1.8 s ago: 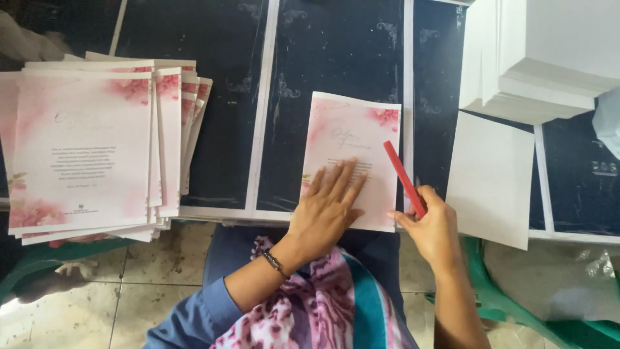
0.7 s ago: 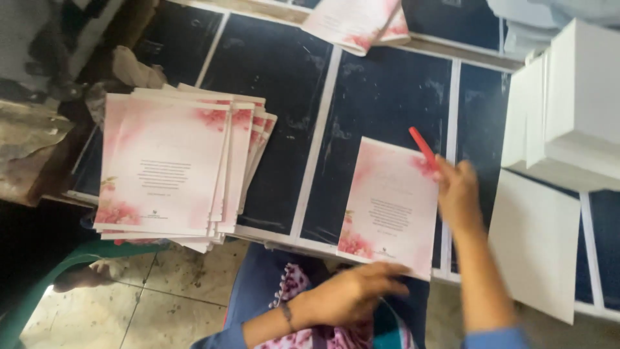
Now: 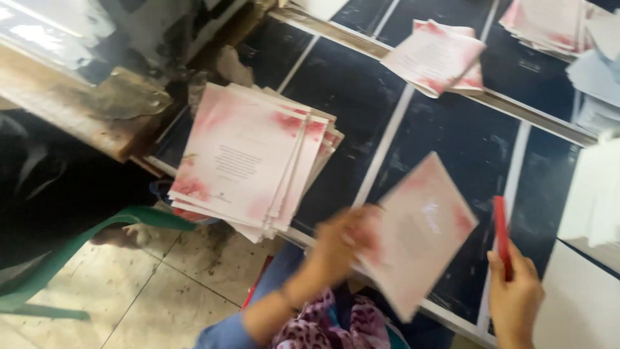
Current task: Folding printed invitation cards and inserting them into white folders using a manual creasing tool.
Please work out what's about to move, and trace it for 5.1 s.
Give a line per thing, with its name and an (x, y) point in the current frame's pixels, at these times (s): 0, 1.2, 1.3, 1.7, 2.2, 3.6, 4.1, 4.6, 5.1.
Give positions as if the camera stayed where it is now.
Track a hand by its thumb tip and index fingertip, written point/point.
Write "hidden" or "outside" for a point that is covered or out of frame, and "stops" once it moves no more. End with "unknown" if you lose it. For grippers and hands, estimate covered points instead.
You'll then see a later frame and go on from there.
red creasing tool: (502, 236) (464, 112) (493, 182) (425, 258) (472, 251) outside (547, 306) (535, 300) (518, 287)
pink floral invitation card: (415, 236) (272, 174) stops
pink floral invitation card: (433, 58) (434, 89) (431, 142) (427, 235) (424, 244) (428, 247) (421, 244) stops
white insert sheet: (581, 301) (581, 301) (581, 301) (581, 301) (581, 301) (572, 292) (475, 266) stops
left hand: (363, 247)/(373, 215) (374, 232)/(377, 211) (370, 224)/(372, 203) (364, 231)/(399, 236) (370, 260)/(387, 234) (403, 275)/(411, 262) (399, 282)/(404, 268) (397, 286)/(402, 270) (395, 289)/(406, 274)
right hand: (493, 257)/(510, 243) (448, 134)/(462, 107) (464, 191)/(469, 168) (399, 276)/(410, 273) (457, 282)/(460, 282) outside (508, 310)/(520, 295) (496, 308)/(510, 297) (484, 307)/(501, 303)

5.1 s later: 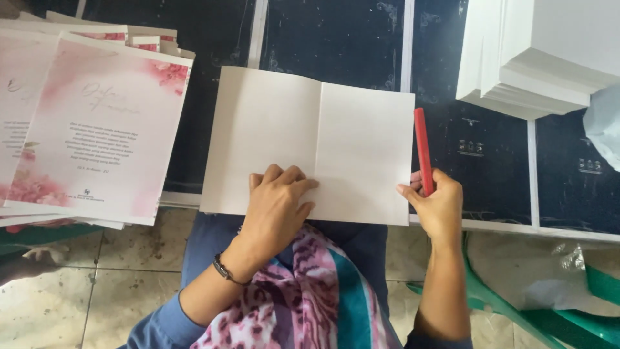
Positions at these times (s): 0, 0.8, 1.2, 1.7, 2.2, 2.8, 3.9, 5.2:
red creasing tool: (424, 157) (412, 147) (409, 146) (327, 65) (376, 84) (397, 121) hidden outside
pink floral invitation card: (316, 150) (342, 144) (336, 143) (331, 141) (331, 143) (337, 146) (65, 113) (65, 113)
stack of white sheets: (567, 39) (567, 39) (567, 39) (567, 39) (567, 39) (567, 39) (567, 39) outside
left hand: (307, 206)/(314, 187) (335, 192)/(343, 159) (351, 239)/(369, 206) (349, 248)/(367, 231) (342, 252)/(358, 235) (299, 176)/(289, 144) (217, 139)/(200, 115) (256, 161)/(249, 146)
right hand: (399, 187)/(413, 178) (390, 176)/(391, 174) (416, 179)/(420, 158) (342, 89)/(336, 75) (388, 107)/(380, 98) (414, 148)/(415, 125) unknown

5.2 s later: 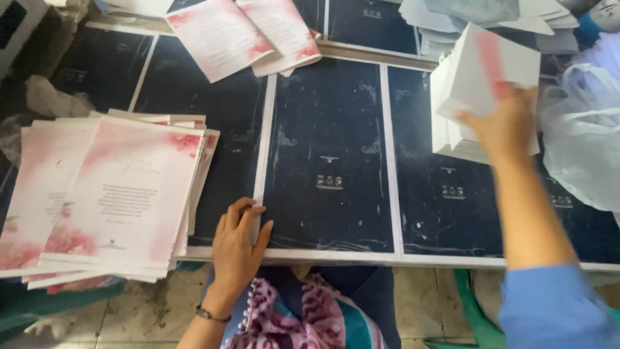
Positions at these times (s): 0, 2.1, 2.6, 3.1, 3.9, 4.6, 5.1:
red creasing tool: (492, 66) hidden hidden hidden (281, 228) (398, 222) (571, 213)
pink floral invitation card: hidden hidden (287, 46) (309, 224) (310, 227) (311, 212) (313, 213)
stack of white sheets: (494, 82) hidden hidden hidden (472, 224) stops
left hand: (270, 221)/(263, 209) (267, 68)/(267, 65) (265, 38)/(280, 13) (274, 291)/(280, 281) (272, 271)/(274, 261) (220, 254)/(226, 234) (227, 241)/(222, 220)

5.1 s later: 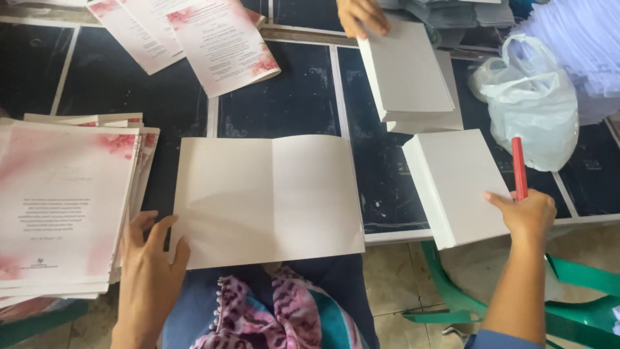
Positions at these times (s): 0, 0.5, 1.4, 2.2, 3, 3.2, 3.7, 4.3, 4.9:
red creasing tool: (519, 173) (473, 179) (379, 192) (360, 187) (338, 190) (320, 186) (247, 189) (274, 226) (249, 87)
pink floral invitation card: (272, 200) (272, 195) (280, 195) (273, 199) (295, 190) (296, 189) (299, 191) (294, 192) (134, 202)
white insert sheet: (469, 186) (421, 188) (319, 191) (311, 195) hidden hidden hidden hidden hidden
left hand: (182, 239)/(174, 217) (243, 231)/(245, 215) (269, 242)/(268, 222) (225, 294)/(220, 256) (311, 255)/(312, 220) (319, 286)/(328, 261) (314, 286)/(320, 276) (241, 234)/(229, 209) (18, 250)/(22, 217)

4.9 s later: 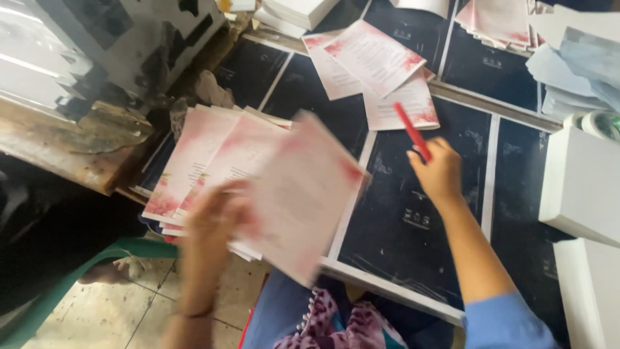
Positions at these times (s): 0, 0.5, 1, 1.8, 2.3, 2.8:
red creasing tool: (413, 132) (368, 102) (374, 232) outside outside outside
pink floral invitation card: (300, 197) (240, 180) stops
pink floral invitation card: (400, 103) (409, 102) (377, 211) (410, 235) (423, 234) (415, 237)
white insert sheet: (603, 295) (603, 295) (603, 295) (603, 295) outside (551, 266)
left hand: (244, 206)/(250, 183) (239, 225)/(240, 210) (359, 260)/(352, 228) (313, 252)/(325, 233) (345, 240)/(349, 223) (416, 280)/(420, 267)
right hand: (410, 154)/(420, 153) (379, 125)/(386, 122) (383, 255)/(384, 260) outside outside (585, 330)/(600, 324)

